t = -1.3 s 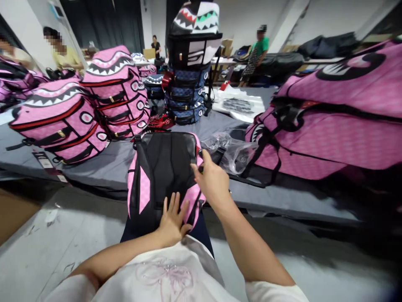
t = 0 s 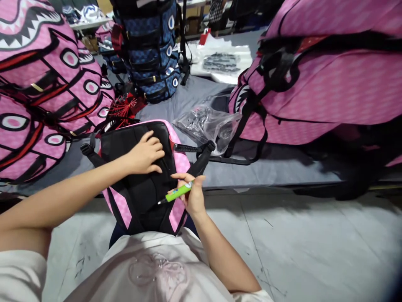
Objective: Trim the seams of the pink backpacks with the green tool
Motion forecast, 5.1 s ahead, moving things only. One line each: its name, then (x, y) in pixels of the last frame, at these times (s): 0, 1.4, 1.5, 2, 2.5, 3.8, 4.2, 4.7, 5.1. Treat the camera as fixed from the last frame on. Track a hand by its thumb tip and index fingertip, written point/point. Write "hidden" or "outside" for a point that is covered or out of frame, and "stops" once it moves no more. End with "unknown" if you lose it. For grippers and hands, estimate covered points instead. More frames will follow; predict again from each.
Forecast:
pink shark backpack with black back panel: (143, 180) (134, 171) (134, 172) (134, 171) (133, 170) (132, 189) (141, 195) (147, 194) (151, 194)
green pen-shaped trimming tool: (178, 192) (178, 176) (179, 175) (180, 176) (179, 177) (184, 126) (184, 168) (151, 182) (165, 189)
left hand: (162, 169)/(159, 155) (162, 177)/(160, 170) (162, 176)/(160, 171) (162, 177)/(160, 171) (162, 175)/(161, 171) (148, 163)/(138, 163) (153, 183)/(149, 181) (148, 156)/(151, 132) (155, 161)/(160, 125)
right hand: (204, 175)/(174, 177) (168, 171)/(172, 175) (168, 170)/(172, 174) (170, 170)/(173, 174) (169, 171)/(174, 176) (169, 130)/(179, 135) (171, 169)/(178, 169) (147, 182)/(138, 170) (158, 187)/(155, 176)

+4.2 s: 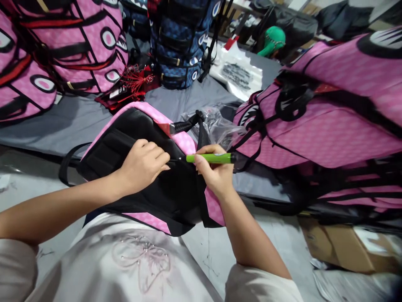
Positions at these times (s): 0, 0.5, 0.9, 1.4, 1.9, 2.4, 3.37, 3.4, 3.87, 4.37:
pink shark backpack with black back panel: (154, 172) (155, 172) (157, 174) (158, 170) (156, 169) (159, 169) (162, 165) stops
green pen-shaped trimming tool: (209, 158) (175, 162) (182, 172) (185, 166) (197, 146) (191, 129) (202, 145) (202, 146) (190, 149) (187, 148)
left hand: (169, 163)/(164, 161) (166, 135)/(177, 112) (169, 143)/(188, 108) (165, 142)/(190, 110) (167, 140)/(186, 107) (167, 137)/(185, 112) (173, 139)/(196, 115) (173, 139)/(196, 114) (175, 133)/(193, 114) (175, 132)/(192, 113)
right hand: (197, 155)/(199, 157) (167, 160)/(165, 146) (172, 169)/(176, 157) (177, 166)/(179, 152) (180, 146)/(192, 128) (175, 147)/(186, 124) (192, 151)/(199, 133) (194, 152)/(198, 136) (189, 150)/(178, 146) unknown

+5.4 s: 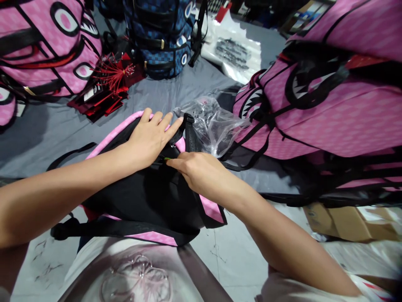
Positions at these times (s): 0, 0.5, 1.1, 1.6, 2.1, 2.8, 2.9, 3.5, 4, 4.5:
pink shark backpack with black back panel: (151, 183) (153, 188) (149, 196) (148, 199) (150, 200) (146, 194) (147, 192) (149, 187) stops
green pen-shaped trimming tool: (171, 160) (166, 159) (165, 171) (157, 169) (156, 168) (133, 103) (135, 106) (148, 106) (158, 152) (138, 150)
left hand: (162, 140)/(180, 119) (159, 144)/(179, 119) (130, 161)/(162, 114) (123, 154)/(160, 118) (119, 150)/(139, 104) (121, 147)/(129, 97) (122, 151)/(132, 98) (119, 143)/(135, 98) (119, 142)/(134, 103) (120, 142)/(135, 102)
right hand: (180, 166)/(166, 164) (180, 169)/(165, 164) (166, 177)/(154, 167) (157, 173)/(146, 163) (157, 174)/(144, 164) (132, 141)/(127, 106) (134, 141)/(129, 107) (144, 134)/(138, 109) (157, 157)/(144, 143) (142, 155)/(133, 150)

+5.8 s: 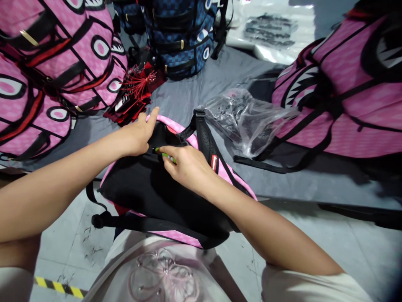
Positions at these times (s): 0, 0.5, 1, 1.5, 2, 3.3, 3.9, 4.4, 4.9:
pink shark backpack with black back panel: (171, 183) (172, 182) (172, 183) (173, 186) (176, 186) (182, 190) (170, 187) (166, 191) (169, 186)
green pen-shaped trimming tool: (165, 154) (162, 153) (160, 154) (162, 156) (164, 155) (177, 162) (174, 157) (283, 143) (270, 139)
left hand: (147, 145)/(160, 107) (147, 145)/(160, 106) (147, 145)/(157, 109) (146, 145)/(158, 108) (146, 144)/(156, 107) (147, 164)/(151, 164) (148, 163)/(155, 159) (151, 163)/(161, 152) (153, 161)/(164, 151)
right hand: (165, 157)/(158, 152) (163, 157)/(155, 149) (163, 158)/(155, 151) (164, 159)/(156, 152) (163, 157)/(154, 153) (176, 164)/(166, 157) (176, 157)/(167, 152) (270, 134)/(269, 144) unknown

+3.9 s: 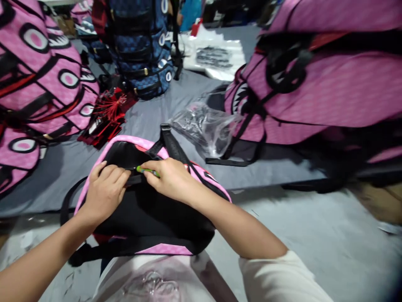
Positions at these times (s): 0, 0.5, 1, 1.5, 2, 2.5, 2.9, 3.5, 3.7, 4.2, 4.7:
pink shark backpack with black back panel: (150, 200) (146, 204) (148, 199) (147, 203) (134, 219) (126, 236) (122, 238) (144, 216) (145, 216) (135, 215) (139, 216)
green pen-shaped trimming tool: (146, 170) (234, 143) (227, 141) (221, 140) (205, 157) (163, 199) (150, 174) (134, 172) (134, 173) (110, 173) (110, 160)
small pink and black card: hidden hidden hidden hidden hidden (141, 195) (127, 172) hidden hidden hidden hidden
left hand: (125, 180)/(132, 174) (129, 179)/(137, 167) (130, 177)/(139, 166) (128, 178)/(136, 166) (145, 183)/(142, 165) (131, 200)/(133, 202) (110, 193)/(88, 183) (121, 182)/(101, 167) (119, 182)/(101, 168) (112, 183)/(97, 169) (115, 181)/(100, 168)
right hand: (148, 170)/(140, 167) (223, 138)/(225, 145) unknown

